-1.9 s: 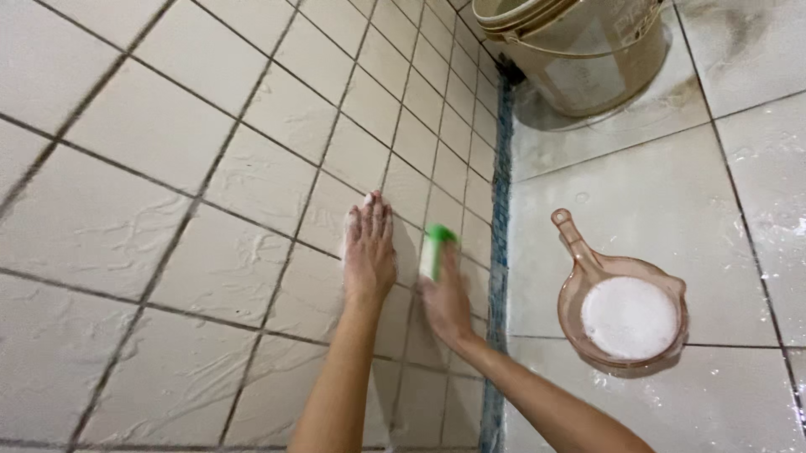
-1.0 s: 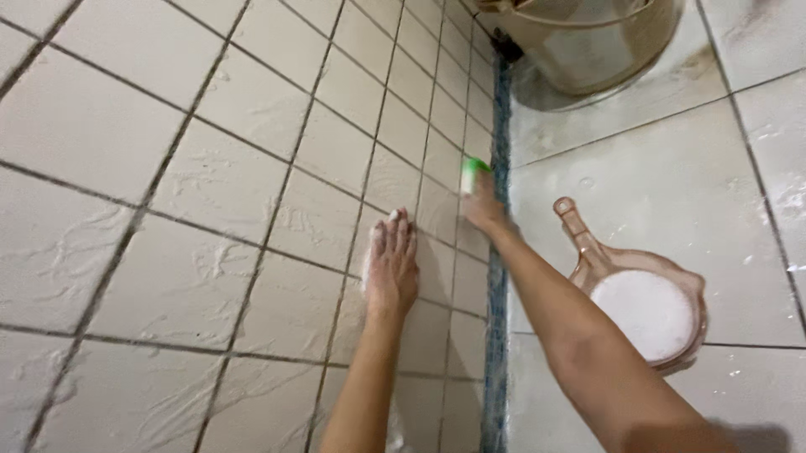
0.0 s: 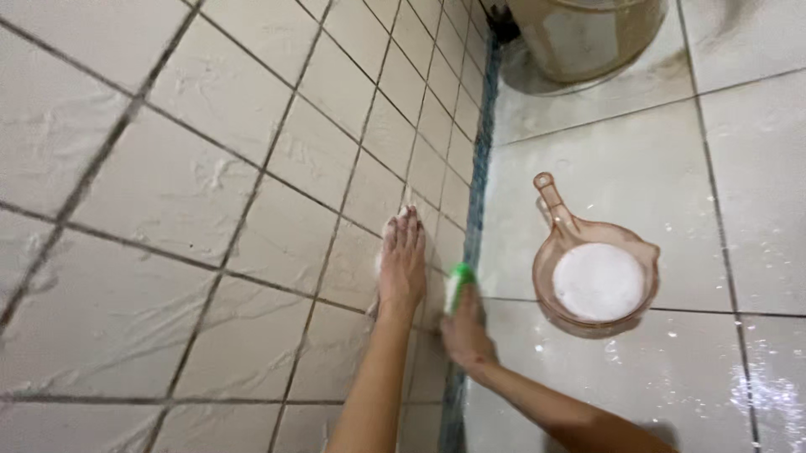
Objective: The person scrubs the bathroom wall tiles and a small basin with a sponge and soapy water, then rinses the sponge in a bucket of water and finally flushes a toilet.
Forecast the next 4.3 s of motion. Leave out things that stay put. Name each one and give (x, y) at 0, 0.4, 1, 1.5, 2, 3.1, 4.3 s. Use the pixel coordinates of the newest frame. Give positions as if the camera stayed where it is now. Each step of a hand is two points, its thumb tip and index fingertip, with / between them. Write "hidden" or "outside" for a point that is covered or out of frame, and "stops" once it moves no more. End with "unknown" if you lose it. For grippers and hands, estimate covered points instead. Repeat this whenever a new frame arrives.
green scrub brush with white bristles: (458, 287) (455, 279) (526, 354) (574, 311) (551, 306) (556, 312) (269, 377)
translucent pink water dipper: (594, 273) (594, 273) (594, 273) (594, 273) (573, 278) (586, 275) (548, 351)
small soapy white sponge: (397, 237) (404, 267) hidden hidden hidden hidden outside
left hand: (414, 258)/(415, 218) (432, 278)/(420, 245) (492, 310)/(505, 294) (535, 323)/(545, 313) (509, 283)/(510, 277) (556, 301)/(557, 307) outside/(177, 406)
right hand: (446, 311)/(471, 271) (441, 305)/(464, 266) (550, 354)/(540, 329) (589, 347)/(583, 312) (559, 333)/(534, 298) (578, 330)/(556, 298) (260, 413)/(274, 372)

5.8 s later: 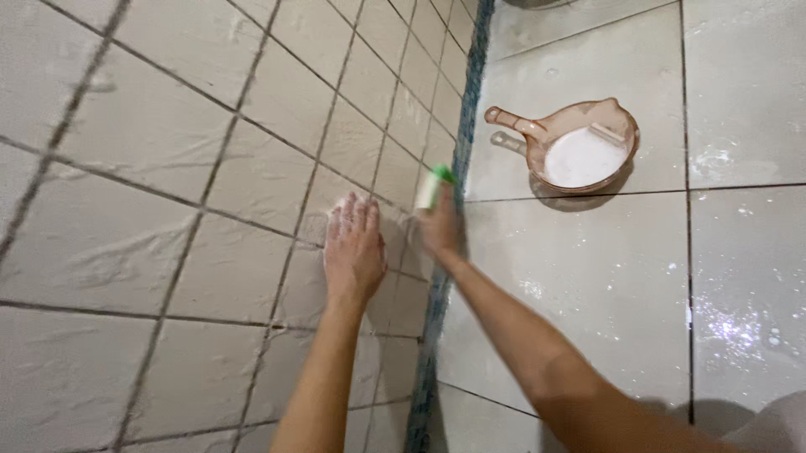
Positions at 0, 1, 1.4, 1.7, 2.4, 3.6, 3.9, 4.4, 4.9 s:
green scrub brush with white bristles: (435, 187) (376, 245) (316, 138) (336, 180) (435, 166) (438, 165) (262, 4) (453, 161) (439, 134)
small soapy white sponge: (349, 224) (312, 227) (248, 195) (273, 196) (315, 160) (235, 118) (229, 83) (299, 111) (310, 128)
left hand: (375, 236)/(370, 201) (344, 234)/(330, 199) (296, 213)/(267, 160) (312, 209)/(297, 162) (341, 177)/(332, 135) (271, 92)/(269, 102) (265, 96)/(265, 52) (329, 133)/(322, 91) (336, 156)/(332, 113)
right hand: (424, 211)/(447, 178) (371, 278)/(378, 243) (328, 190)/(318, 154) (329, 225)/(335, 170) (419, 172)/(433, 178) (418, 186)/(445, 161) (274, 62)/(258, 15) (441, 175)/(464, 163) (426, 155)/(447, 121)

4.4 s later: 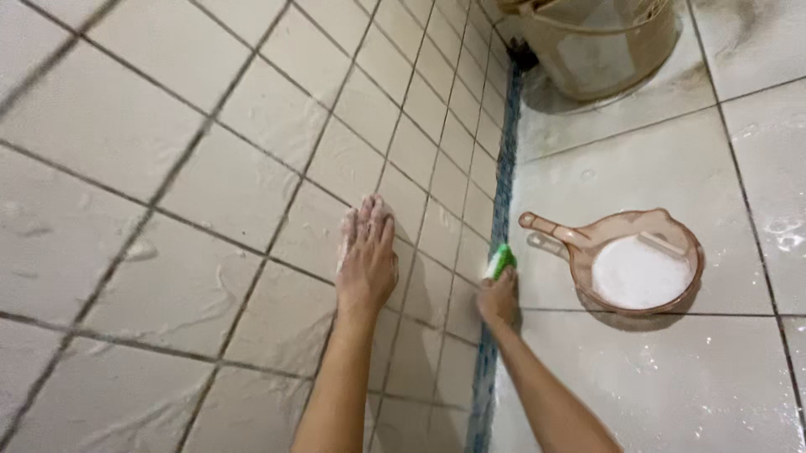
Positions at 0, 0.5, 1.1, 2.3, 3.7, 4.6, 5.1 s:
green scrub brush with white bristles: (500, 263) (488, 240) (431, 230) (435, 282) (600, 239) (570, 179) (574, 139)
translucent pink water dipper: (636, 262) (636, 262) (636, 262) (636, 262) (596, 262) (567, 215) (567, 186)
small soapy white sponge: (360, 230) (369, 245) (346, 311) (396, 331) hidden hidden hidden
left hand: (389, 250)/(384, 211) (394, 272)/(391, 230) (387, 312)/(378, 278) (430, 337)/(419, 309) (572, 242)/(571, 234) (537, 227)/(539, 214) (572, 212)/(550, 196)
right hand: (488, 278)/(511, 265) (476, 260)/(496, 227) (425, 272)/(443, 219) (429, 316)/(446, 269) (600, 262)/(604, 241) (581, 202)/(584, 157) (583, 152)/(595, 118)

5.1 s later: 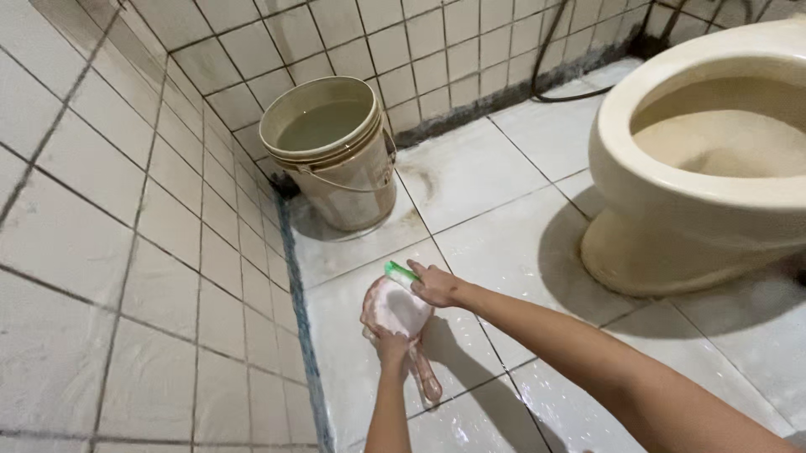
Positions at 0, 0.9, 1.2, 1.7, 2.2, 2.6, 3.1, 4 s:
green scrub brush with white bristles: (402, 274) (140, 225) (241, 238) (228, 193) (235, 213) (225, 258) (274, 302) (271, 295)
translucent pink water dipper: (397, 308) (416, 298) stops
small soapy white sponge: hidden (136, 282) (71, 266) (121, 250) (153, 248) (170, 259) (209, 287) (225, 323)
left hand: (403, 328)/(380, 317) (190, 281)/(182, 238) (128, 282)/(109, 226) (161, 266)/(145, 213) (191, 266)/(175, 221) (204, 270)/(194, 229) (237, 303)/(230, 264) (257, 326)/(244, 302)
right hand: (413, 285)/(411, 257) (151, 316)/(167, 253) (230, 260)/(245, 222) (214, 219)/(224, 168) (237, 246)/(246, 207) (231, 298)/(237, 251) (266, 328)/(279, 290) (258, 319)/(272, 282)

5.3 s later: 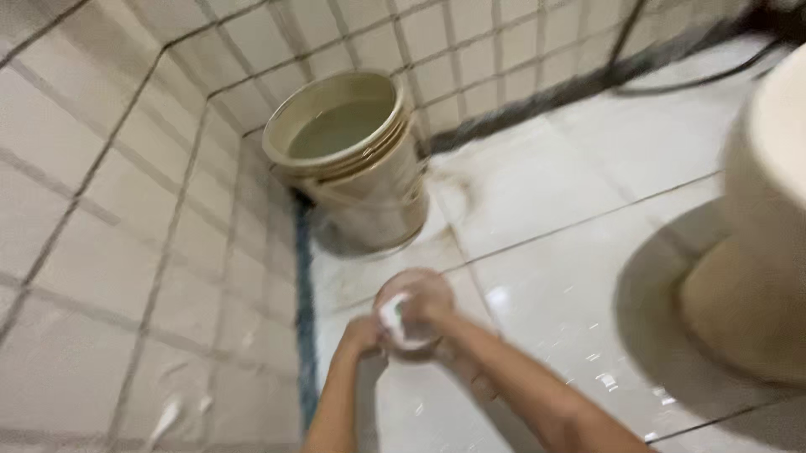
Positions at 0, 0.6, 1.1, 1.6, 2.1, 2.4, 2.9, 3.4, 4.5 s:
green scrub brush with white bristles: (402, 310) (269, 312) (292, 307) (280, 286) (319, 293) (318, 312) (315, 313) (267, 272) (309, 285)
small soapy white sponge: hidden (234, 321) (247, 320) (247, 308) (254, 312) (262, 311) (268, 316) (239, 294) (260, 318)
left hand: (386, 338)/(383, 331) (265, 326)/(257, 304) (278, 332)/(268, 303) (280, 307)/(271, 300) (280, 323)/(275, 299) (291, 325)/(282, 297) (295, 324)/(287, 296) (277, 298)/(264, 281) (288, 321)/(278, 299)
right hand: (427, 327)/(422, 321) (265, 329)/(276, 295) (294, 318)/(299, 294) (289, 310)/(294, 290) (315, 303)/(327, 289) (316, 324)/(325, 305) (314, 328)/(321, 307) (268, 313)/(276, 284) (309, 291)/(314, 278)

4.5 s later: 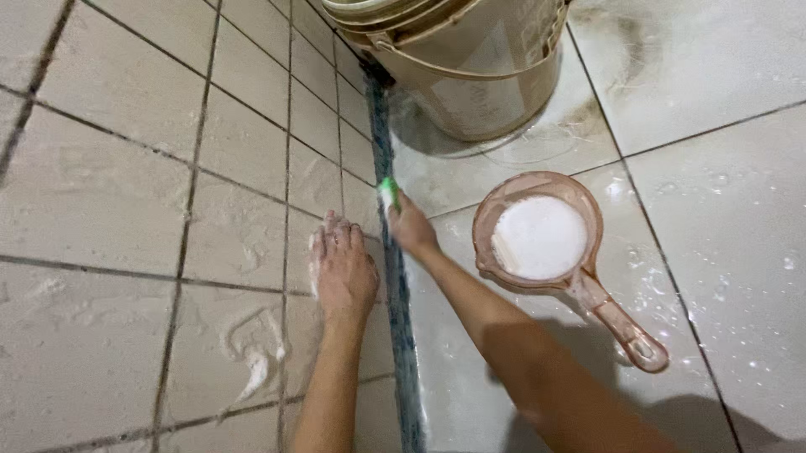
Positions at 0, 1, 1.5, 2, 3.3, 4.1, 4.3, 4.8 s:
green scrub brush with white bristles: (389, 195) (297, 101) (290, 143) (352, 252) (636, 273) (685, 285) (717, 288) (735, 260)
small soapy white sponge: (330, 247) (160, 186) (234, 206) (284, 244) hidden hidden hidden (624, 244)
left hand: (365, 251)/(351, 221) (237, 181)/(188, 137) (285, 208)/(257, 175) (335, 232)/(303, 198) (574, 276)/(568, 269) (635, 268)/(631, 256) (642, 263)/(635, 252) (641, 226)/(623, 245)
right hand: (389, 205)/(394, 185) (304, 150)/(311, 98) (300, 171)/(305, 124) (339, 279)/(360, 233) (671, 317)/(643, 272) (694, 352)/(661, 284) (770, 332)/(731, 306) (748, 301)/(747, 244)

